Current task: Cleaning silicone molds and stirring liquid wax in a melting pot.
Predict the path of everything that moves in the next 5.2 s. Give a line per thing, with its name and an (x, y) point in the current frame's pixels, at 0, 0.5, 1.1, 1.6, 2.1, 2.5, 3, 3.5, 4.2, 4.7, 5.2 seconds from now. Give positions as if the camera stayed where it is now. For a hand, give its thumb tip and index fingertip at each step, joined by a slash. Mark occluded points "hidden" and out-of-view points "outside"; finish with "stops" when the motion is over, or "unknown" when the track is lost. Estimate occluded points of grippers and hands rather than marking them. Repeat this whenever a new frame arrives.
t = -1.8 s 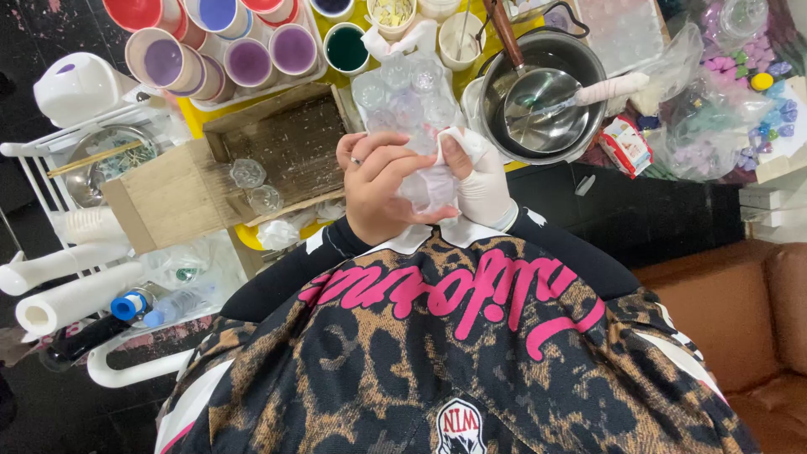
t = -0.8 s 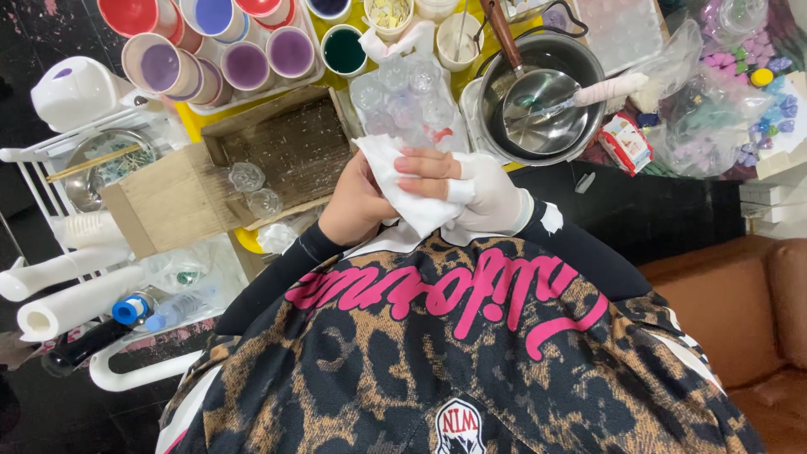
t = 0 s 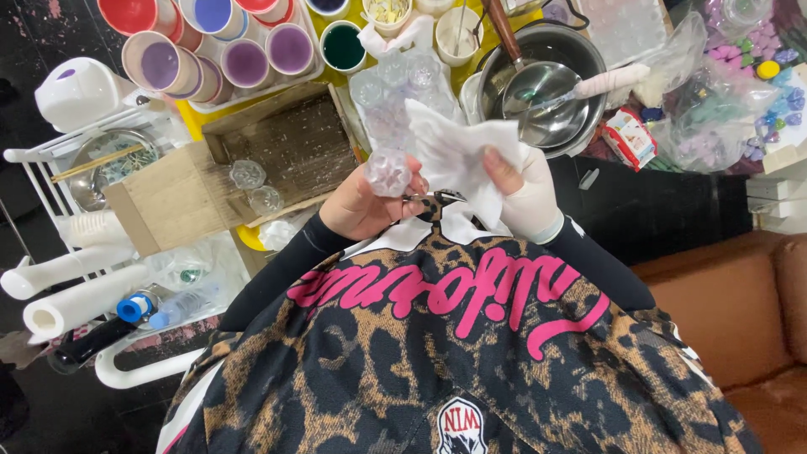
white wiping tissue: (462, 154) (428, 154) (440, 169) (492, 178) (492, 179) (458, 160) (432, 164) (440, 167) (404, 163) (435, 161) (444, 186)
small clear cup mold: (387, 173) (399, 156) (398, 139) (415, 114) (430, 90) (442, 72) stops
small clear cup mold: (247, 174) (247, 174) (247, 174) (247, 174) (247, 174) (247, 174) (247, 174) (264, 164) (348, 171) (442, 179) (439, 186)
left hand: (362, 176)/(414, 165) (417, 183)/(414, 138) (418, 159)/(389, 113) (428, 96)/(420, 50) (437, 97)/(423, 43) (379, 151)/(349, 110) (291, 168)/(238, 163) (292, 162)/(248, 149) (423, 191)/(405, 162) (440, 198)/(408, 142) (449, 228)/(438, 144)
right hand: (488, 153)/(465, 142) (431, 182)/(420, 154) (443, 173)/(437, 162) (512, 173)/(504, 162) (514, 180)/(506, 166) (472, 149)/(459, 134) (446, 159)/(431, 138) (454, 156)/(435, 139) (411, 201)/(395, 134) (441, 201)/(419, 147) (453, 206)/(413, 169)

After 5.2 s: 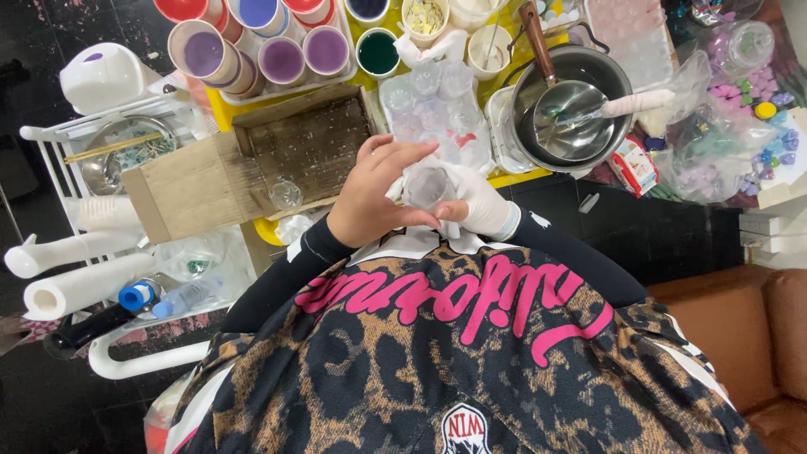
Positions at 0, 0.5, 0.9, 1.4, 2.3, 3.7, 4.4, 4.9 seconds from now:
white wiping tissue: (435, 189) (441, 202) (428, 187) (435, 148) (427, 186) (447, 159) (455, 164) (477, 170)
small clear cup mold: (427, 185) (424, 188) (412, 181) (368, 143) hidden (401, 163) (435, 159) (459, 165)
left hand: (437, 231)/(432, 148) (439, 224)/(438, 140) (428, 223)/(415, 126) (394, 153)/(350, 95) (394, 166)/(415, 136) (393, 164)/(395, 138) (413, 174)/(418, 116) (452, 174)/(442, 114)
right hand: (442, 209)/(406, 172) (446, 198)/(416, 175) (437, 185)/(432, 199) (452, 132)/(440, 121) (437, 200)/(419, 184) (452, 154)/(451, 143) (434, 197)/(438, 144) (449, 197)/(464, 146)

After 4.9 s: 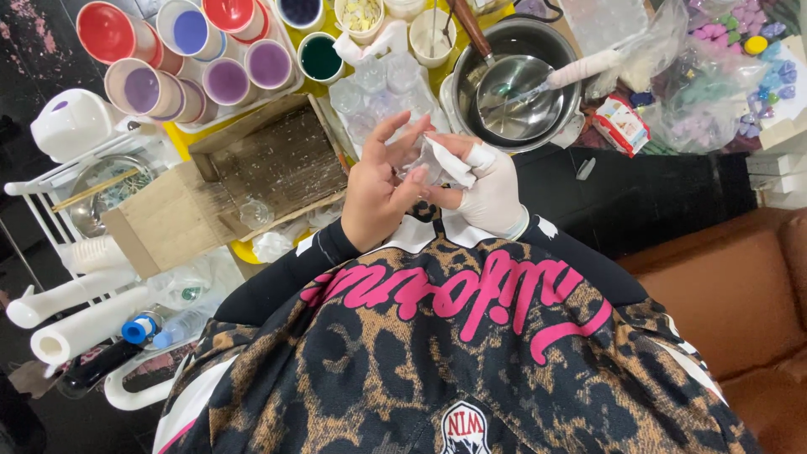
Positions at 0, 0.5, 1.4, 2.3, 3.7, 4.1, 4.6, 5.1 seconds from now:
white wiping tissue: (446, 164) (447, 165) (588, 180) (583, 163) (593, 136) (591, 137) (589, 140) (597, 145)
small clear cup mold: (419, 164) (427, 162) (602, 166) (603, 139) (608, 114) (604, 114) (602, 118) (613, 128)
left hand: (421, 172)/(402, 113) (401, 167)/(401, 121) (474, 122)/(420, 49) (454, 119)/(388, 24) (482, 112)/(419, 23) (483, 115)/(419, 20) (466, 120)/(415, 15) (425, 128)/(402, 33)
right hand: (422, 194)/(429, 142) (428, 192)/(435, 145) (614, 196)/(597, 155) (632, 160)/(595, 117) (639, 136)/(604, 89) (631, 133)/(597, 93) (630, 133)/(601, 94) (627, 158)/(586, 126)

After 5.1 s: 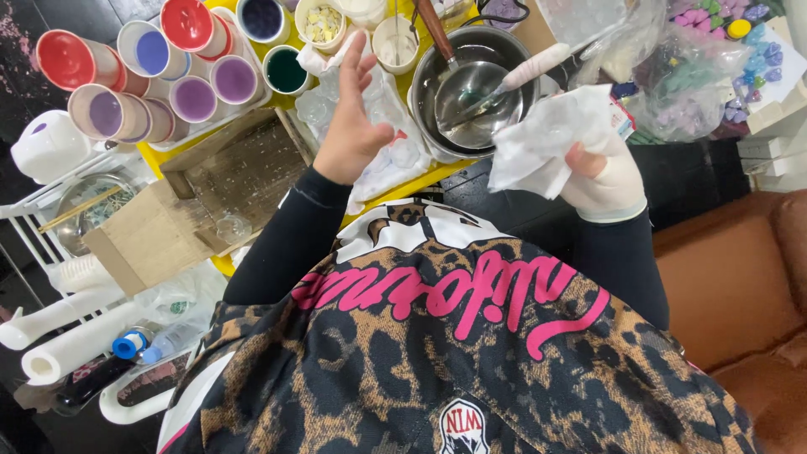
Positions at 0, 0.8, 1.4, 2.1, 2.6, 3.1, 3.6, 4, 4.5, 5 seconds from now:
white wiping tissue: (549, 141) (401, 169) (387, 154) (410, 190) (394, 181) (406, 175) (440, 173) (457, 179) (452, 177) (438, 173)
small clear cup mold: (562, 124) (346, 183) (313, 188) (337, 172) (336, 173) (344, 159) (314, 138) (323, 145) (333, 153) (343, 161)
left hand: (389, 131)/(359, 37) (390, 204)/(362, 151) (380, 192)/(341, 161) (378, 194)/(356, 145) (372, 194)/(367, 141) (377, 182)/(348, 139) (354, 151)/(324, 116) (341, 137)/(351, 112) (355, 158)/(348, 113) (322, 168)/(294, 143)
right hand: (575, 153)/(538, 122) (391, 188)/(391, 160) (411, 152)/(377, 128) (411, 210)/(392, 192) (391, 199)/(375, 167) (398, 183)/(391, 164) (427, 174)/(427, 155) (446, 179)/(445, 162) (441, 179)/(438, 163) (431, 174)/(426, 158)

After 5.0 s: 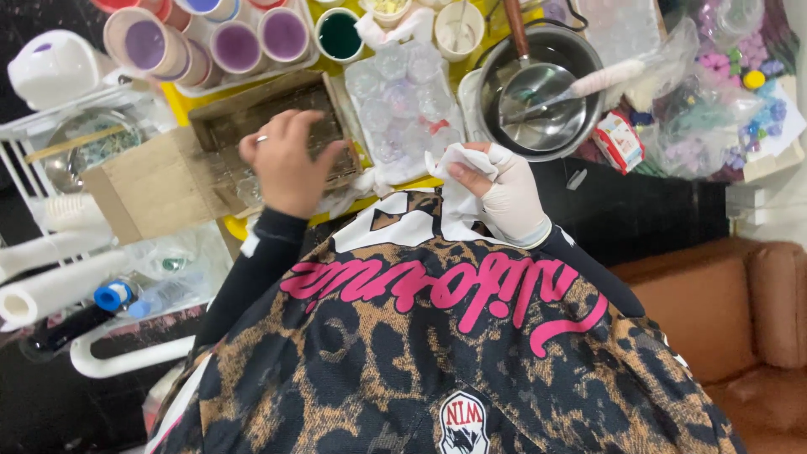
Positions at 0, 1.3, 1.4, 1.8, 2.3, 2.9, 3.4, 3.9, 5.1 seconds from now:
white wiping tissue: (462, 170) (399, 188) (397, 188) (406, 176) (433, 157) (413, 213) (411, 208) (422, 163) (398, 192)
small clear cup mold: (251, 192) hidden hidden (391, 194) (396, 208) (405, 225) (396, 220) (380, 199) (365, 222)
left hand: (342, 148)/(319, 118) (411, 207)/(391, 160) (401, 204)/(391, 167) (400, 195)/(394, 177) (401, 229)/(390, 182) (417, 248)/(416, 195) (406, 242)/(404, 194) (387, 213)/(381, 175) (381, 238)/(371, 229)
right hand: (454, 170)/(451, 154) (407, 213)/(384, 167) (404, 232)/(384, 167) (423, 197)/(406, 160) (492, 151)/(429, 130) (409, 239)/(385, 183) (402, 211)/(402, 216) (413, 183)/(402, 157) (386, 246)/(360, 186)

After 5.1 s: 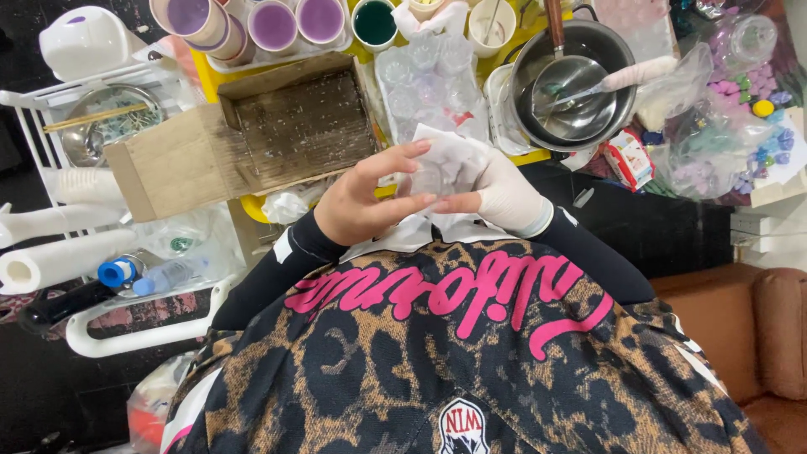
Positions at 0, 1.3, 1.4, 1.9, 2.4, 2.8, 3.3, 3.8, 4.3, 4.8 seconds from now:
white wiping tissue: (451, 159) (422, 170) (431, 170) (434, 184) (444, 185) (465, 153) (426, 156) (416, 152) stops
small clear cup mold: (429, 178) hidden hidden (398, 182) (407, 187) (402, 172) (399, 181) stops
left hand: (425, 207)/(424, 193) (416, 207)/(413, 151) (416, 210)/(414, 154) (411, 212)/(399, 171) (416, 217)/(405, 168) (411, 203)/(387, 150) (423, 188)/(409, 151) (417, 179)/(398, 162) (417, 182)/(405, 163) (417, 180)/(400, 159)
right hand: (436, 211)/(411, 152) (426, 190)/(411, 165) (430, 193)/(425, 170) (435, 193)/(422, 177) (442, 204)/(443, 197) (459, 159)/(452, 151) (432, 178)/(413, 149) (420, 175)/(406, 152) (422, 173)/(418, 164) (423, 174)/(435, 173)

